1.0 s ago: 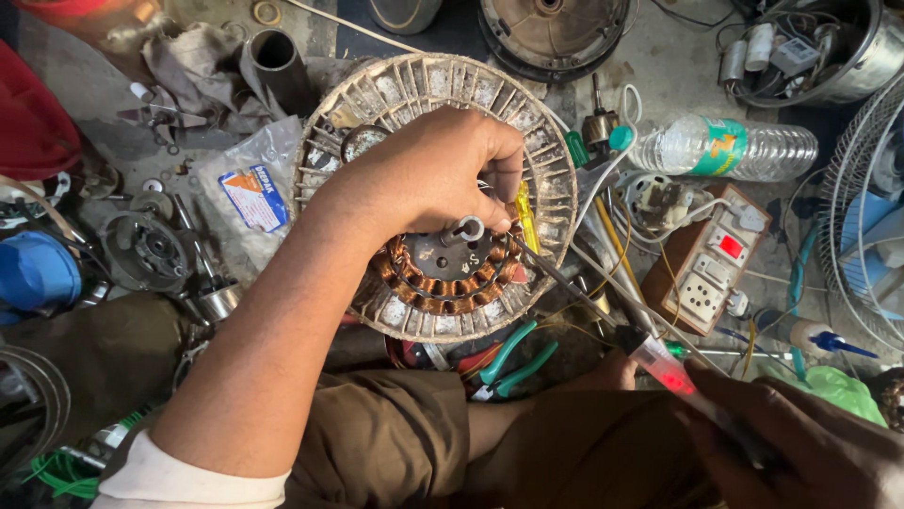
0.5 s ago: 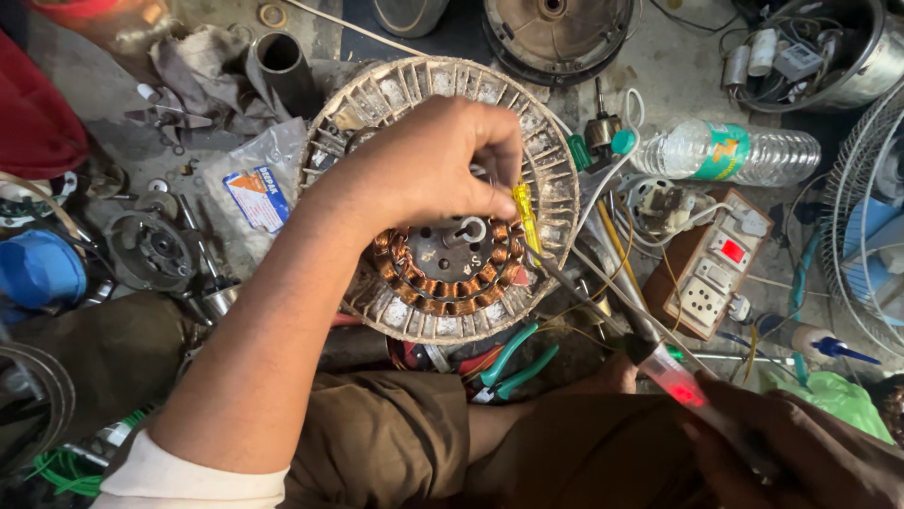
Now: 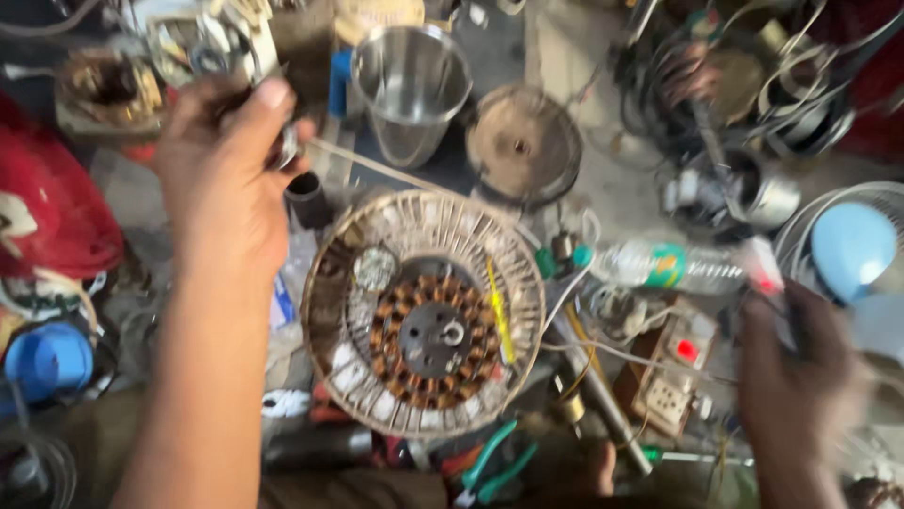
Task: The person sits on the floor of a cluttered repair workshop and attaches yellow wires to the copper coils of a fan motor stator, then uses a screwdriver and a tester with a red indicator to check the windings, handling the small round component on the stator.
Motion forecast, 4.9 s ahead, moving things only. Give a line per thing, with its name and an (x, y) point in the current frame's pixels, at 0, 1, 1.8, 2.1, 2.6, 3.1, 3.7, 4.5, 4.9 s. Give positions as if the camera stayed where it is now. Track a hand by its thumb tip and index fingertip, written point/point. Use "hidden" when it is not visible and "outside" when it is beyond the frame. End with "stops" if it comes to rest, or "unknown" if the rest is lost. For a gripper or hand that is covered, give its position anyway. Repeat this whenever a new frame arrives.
soldering iron with red indicator: (763, 271) (561, 182) stops
small coil of solder wire: (287, 144) (260, 141) (422, 506) outside (398, 471) hidden hidden hidden hidden
left hand: (277, 91)/(245, 81) (253, 89)/(228, 87) (454, 498)/(445, 493) outside (423, 452)/(421, 454) (349, 268)/(338, 255) (401, 396)/(395, 354) (619, 386)/(621, 337) (631, 353)/(607, 364)
right hand: (752, 309)/(773, 292) (583, 181)/(596, 176) (486, 498)/(483, 453) outside (483, 454)/(494, 455) (580, 352)/(583, 341) (550, 326)/(582, 309) (620, 350)/(647, 343) (632, 362)/(637, 348)

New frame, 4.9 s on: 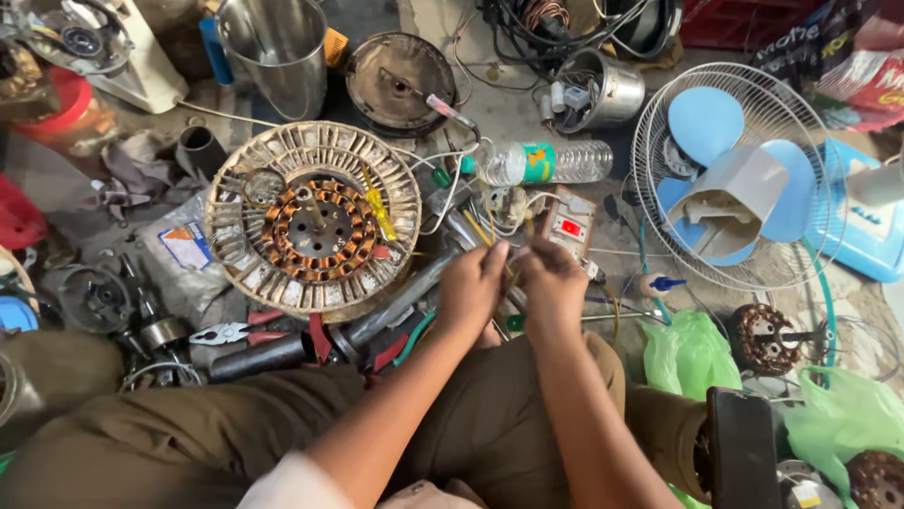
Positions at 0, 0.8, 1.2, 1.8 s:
yellow wire: (514, 269) (216, 387) (209, 372) (299, 351)
left hand: (510, 231)/(501, 251) (175, 358)/(192, 336) (180, 357)/(184, 351) (297, 342)/(290, 337)
right hand: (523, 247)/(528, 235) (574, 271)/(597, 258) (568, 280)/(590, 261) (500, 273)/(507, 242)

